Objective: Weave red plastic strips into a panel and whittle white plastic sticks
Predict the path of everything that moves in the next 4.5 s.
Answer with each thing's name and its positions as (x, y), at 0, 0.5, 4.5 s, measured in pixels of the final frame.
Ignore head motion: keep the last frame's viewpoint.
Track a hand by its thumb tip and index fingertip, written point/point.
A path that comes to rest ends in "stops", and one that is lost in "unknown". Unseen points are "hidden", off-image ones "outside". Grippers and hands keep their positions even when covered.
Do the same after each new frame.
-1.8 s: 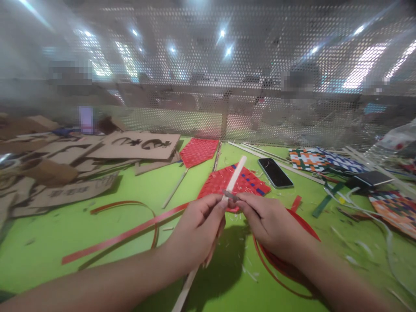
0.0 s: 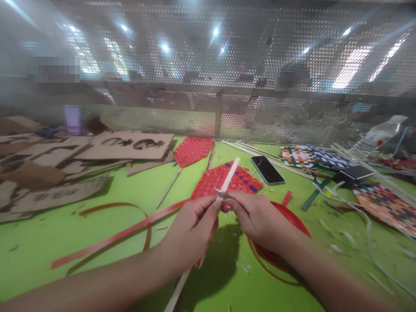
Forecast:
slim metal craft knife: (224, 195) (224, 194) (247, 215)
right hand: (228, 202)/(226, 211) (228, 200)/(224, 208) (265, 244)/(257, 201)

